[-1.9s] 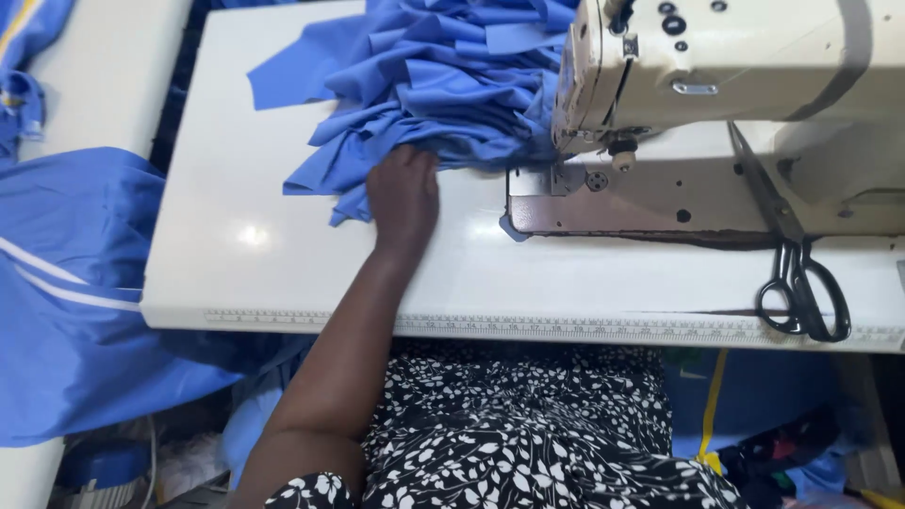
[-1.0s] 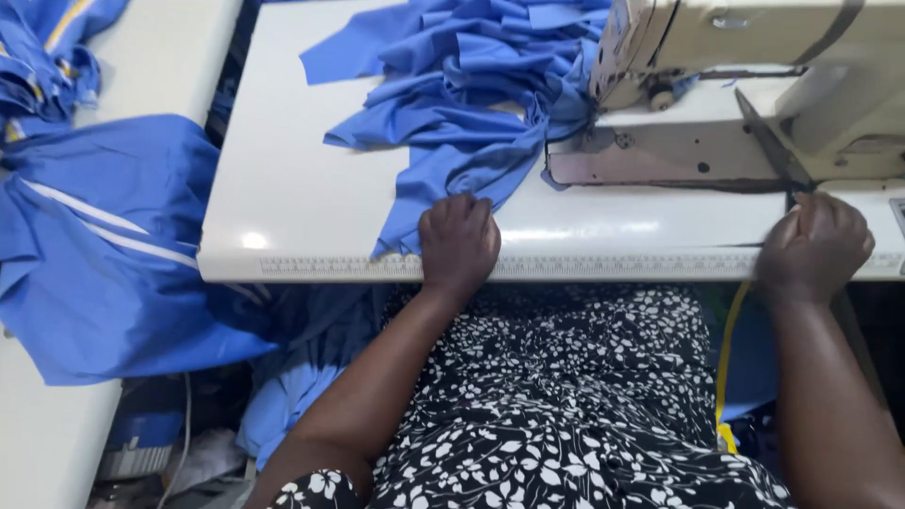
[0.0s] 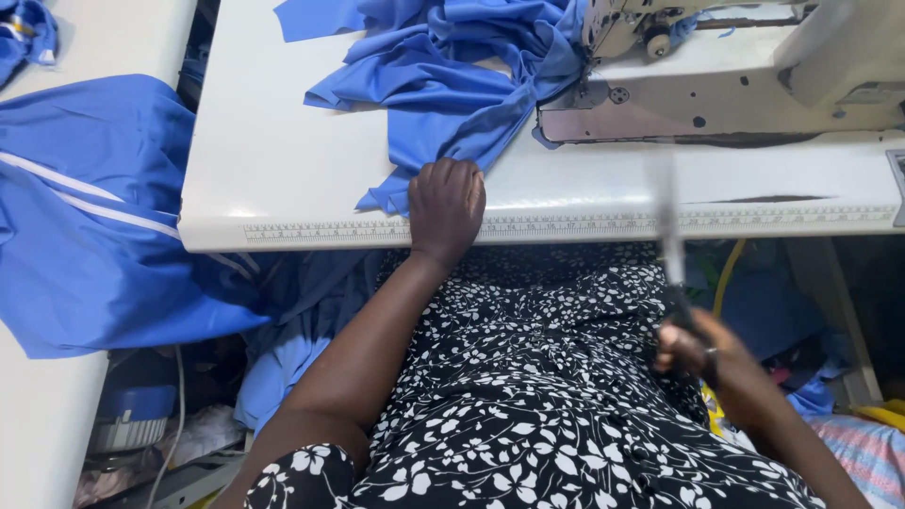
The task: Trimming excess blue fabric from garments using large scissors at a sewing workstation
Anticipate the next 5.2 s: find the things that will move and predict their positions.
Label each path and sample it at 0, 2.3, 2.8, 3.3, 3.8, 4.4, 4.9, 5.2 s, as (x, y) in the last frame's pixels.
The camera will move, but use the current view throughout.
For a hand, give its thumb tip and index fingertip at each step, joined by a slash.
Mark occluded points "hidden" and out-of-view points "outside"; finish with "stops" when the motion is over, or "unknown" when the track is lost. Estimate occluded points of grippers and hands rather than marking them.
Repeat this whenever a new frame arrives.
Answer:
large black-handled scissors: (674, 276) hidden hidden hidden (496, 129) (498, 132) (505, 110) (506, 100)
bunch of light blue fabric pieces: (445, 85) (447, 112) stops
dusky blue garment with white stripes: (328, 287) (351, 262) (330, 275) (282, 279) (282, 279) (286, 286) (267, 282) (267, 282)
left hand: (478, 177)/(472, 178) (385, 230)/(379, 224) (361, 265)/(357, 266) (299, 355)/(305, 362) (320, 343)/(341, 353) (384, 303)/(366, 287) (388, 276)/(382, 272) (402, 300)/(382, 308)

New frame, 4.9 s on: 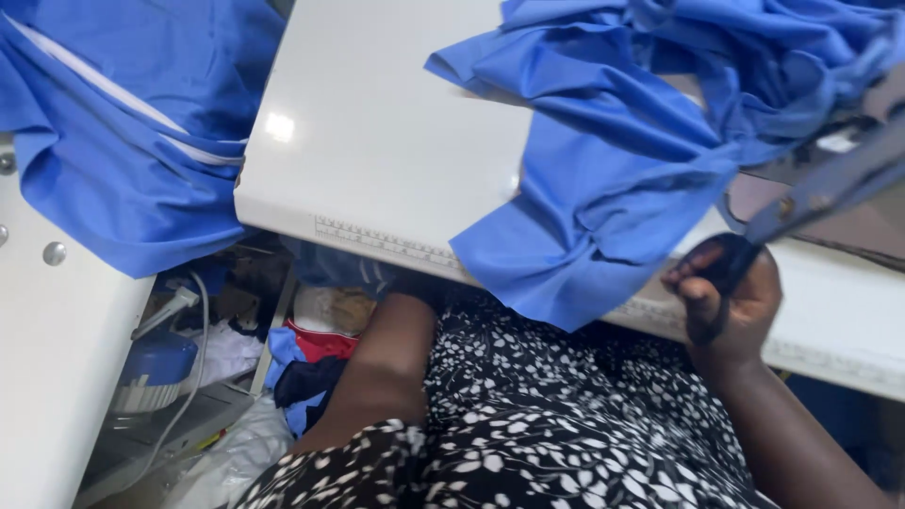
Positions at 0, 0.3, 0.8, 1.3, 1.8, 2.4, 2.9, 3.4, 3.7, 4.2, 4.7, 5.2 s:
large black-handled scissors: (778, 215) (794, 207) (841, 413) (875, 448) (607, 360) (573, 358) (596, 348) (610, 363) (600, 353) (611, 353) (596, 363) (569, 354)
bunch of light blue fabric pieces: (643, 127) (643, 127) (631, 104) (650, 53) (595, 172) (564, 200) (576, 182) (584, 176) (585, 192) (582, 185) (573, 179) (567, 204)
left hand: (443, 254)/(436, 246) (483, 326)/(454, 323) (615, 164)/(669, 187) (489, 80)/(481, 59) (449, 274)/(467, 251) (409, 298)/(464, 254) (445, 272)/(467, 244) (480, 244)/(537, 224) (475, 275)/(545, 245) (503, 258)/(517, 268) (448, 251)/(459, 223) (427, 292)/(484, 235)
right hand: (687, 278)/(702, 264) (710, 272)/(705, 258) (767, 481)/(773, 477) outside/(778, 508) (643, 439)/(649, 431) (607, 429)/(634, 433) (621, 431)/(632, 416) (632, 436)/(654, 434) (616, 427)/(641, 427) (613, 434)/(641, 432) (612, 440)/(629, 432) (585, 431)/(615, 429)

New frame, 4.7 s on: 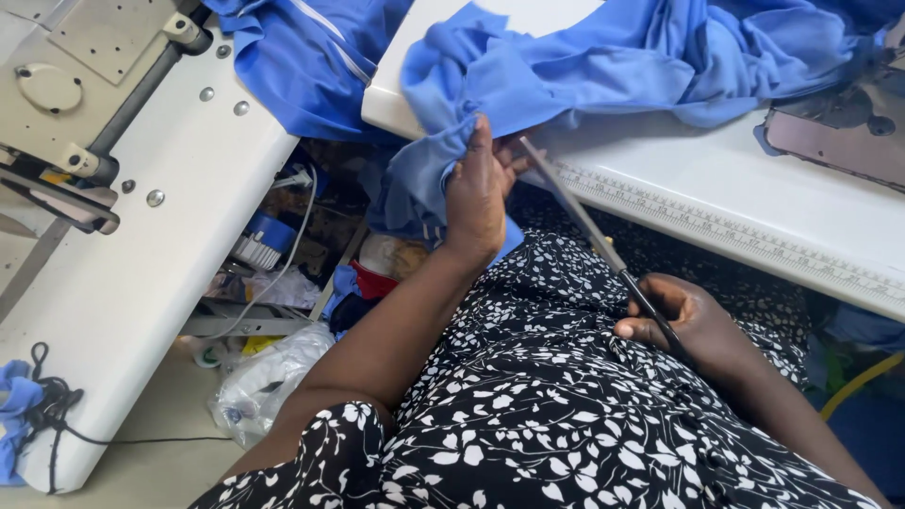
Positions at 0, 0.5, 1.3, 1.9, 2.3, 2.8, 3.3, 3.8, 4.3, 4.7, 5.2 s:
large black-handled scissors: (607, 252) (582, 241) (619, 240) (609, 239) (608, 234) (636, 222) (641, 228) (602, 248) (596, 241) (599, 246) (620, 230)
bunch of light blue fabric pieces: (601, 73) (588, 82) (626, 73) (630, 67) (633, 68) (630, 79) (622, 66) (629, 55) (631, 61) (634, 63) (635, 68)
left hand: (485, 125)/(497, 108) (460, 137)/(516, 114) (500, 113)/(530, 135) (457, 118)/(517, 94) (464, 120)/(533, 111) (520, 133)/(532, 156) (498, 128)/(524, 142) (501, 103)/(511, 118) (495, 114)/(530, 115) (492, 119)/(526, 119) (574, 125)/(587, 147)
right hand: (613, 321)/(632, 321) (589, 312)/(618, 315) (618, 318)/(635, 313) (615, 310)/(633, 315) (607, 309)/(620, 310) (615, 299)/(629, 303) (625, 310)/(630, 302) (604, 326)/(616, 316) (597, 318)/(613, 310) (598, 316)/(617, 314) (610, 324)/(623, 309)

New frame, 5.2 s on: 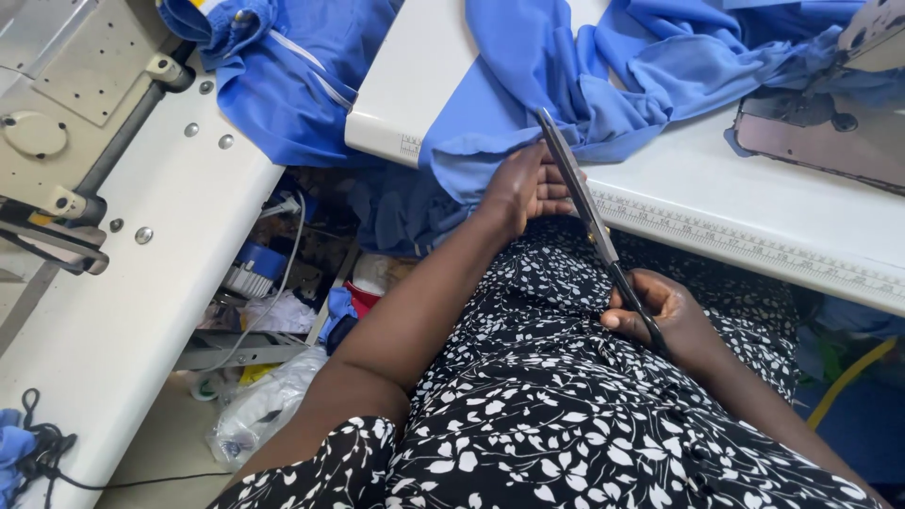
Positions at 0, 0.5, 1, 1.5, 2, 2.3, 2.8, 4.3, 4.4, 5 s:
large black-handled scissors: (600, 236) (594, 233) (622, 220) (590, 241) (589, 243) (611, 228) (599, 236) (602, 234) (600, 239) (581, 248)
bunch of light blue fabric pieces: (601, 82) (601, 101) (598, 99) (601, 94) (602, 93) (603, 102) (592, 77) (611, 97) (613, 90) (602, 67)
left hand: (549, 138)/(563, 158) (474, 122)/(501, 110) (444, 126)/(512, 119) (436, 128)/(514, 116) (440, 133)/(515, 122) (541, 174)/(528, 208) (477, 127)/(482, 156) (558, 166)/(555, 200) (542, 154)/(560, 185) (477, 141)/(517, 129)
right hand: (598, 328)/(610, 312) (600, 322)/(611, 308) (613, 291)/(616, 297) (594, 329)/(607, 317) (589, 321)/(607, 320) (600, 322)/(612, 304) (596, 332)/(607, 309) (594, 324)/(607, 303) stops

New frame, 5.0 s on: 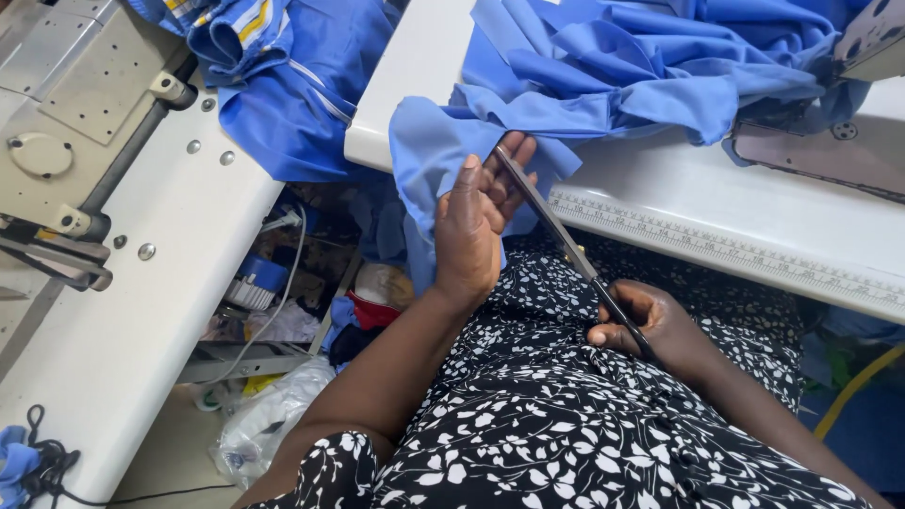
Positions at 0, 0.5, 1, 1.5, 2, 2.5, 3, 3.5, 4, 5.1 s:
bunch of light blue fabric pieces: (594, 85) (590, 88) (588, 93) (591, 95) (595, 98) (564, 91) (561, 100) (578, 106) (560, 97) (566, 111)
left hand: (473, 158)/(512, 145) (462, 143)/(505, 153) (474, 153)/(509, 143) (480, 164)/(512, 148) (511, 142)/(515, 159) (441, 138)/(460, 158) (463, 149)/(489, 168) (526, 148)/(526, 176) (449, 127)/(503, 120) (472, 151)/(507, 137)
right hand: (587, 339)/(599, 324) (584, 339)/(598, 328) (584, 335)/(600, 324) (583, 328)/(601, 324) (589, 335)/(603, 317) (582, 348)/(596, 324) (575, 331)/(590, 319) (583, 340)/(598, 316) (588, 337)/(601, 322) (577, 324)/(595, 316)

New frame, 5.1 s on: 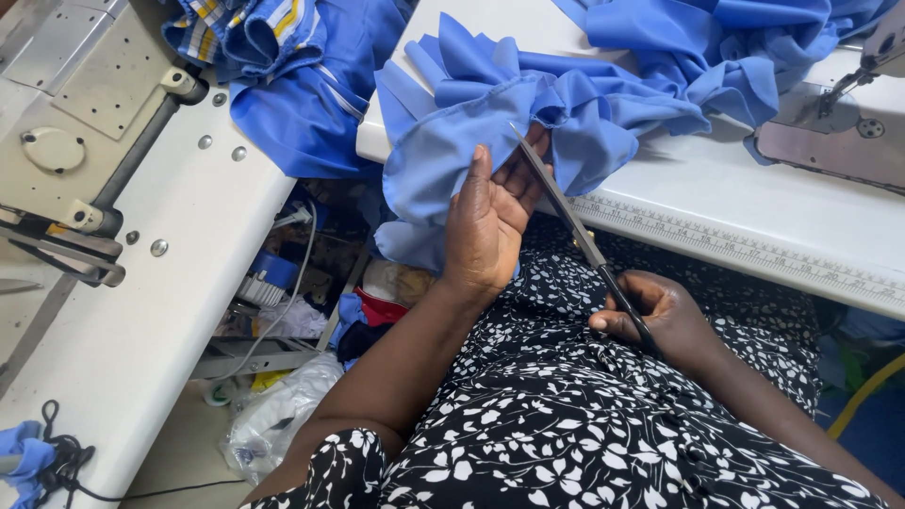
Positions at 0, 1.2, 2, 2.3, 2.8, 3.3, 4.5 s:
large black-handled scissors: (587, 245) (609, 250) (588, 254) (603, 243) (609, 247) (584, 257) (607, 245)
bunch of light blue fabric pieces: (580, 106) (619, 94) (609, 97) (608, 101) (545, 84) (575, 95) (585, 105)
left hand: (482, 147)/(518, 133) (474, 123)/(478, 146) (471, 136)/(524, 153) (540, 143)/(533, 142) (487, 121)/(502, 119) (442, 123)/(512, 125) (471, 133)/(506, 157)
right hand: (587, 323)/(605, 315) (603, 345)/(619, 320) (591, 327)/(610, 319) (595, 329)/(617, 321) (605, 339)/(619, 316) (591, 333)/(607, 318) (600, 329)/(616, 314)

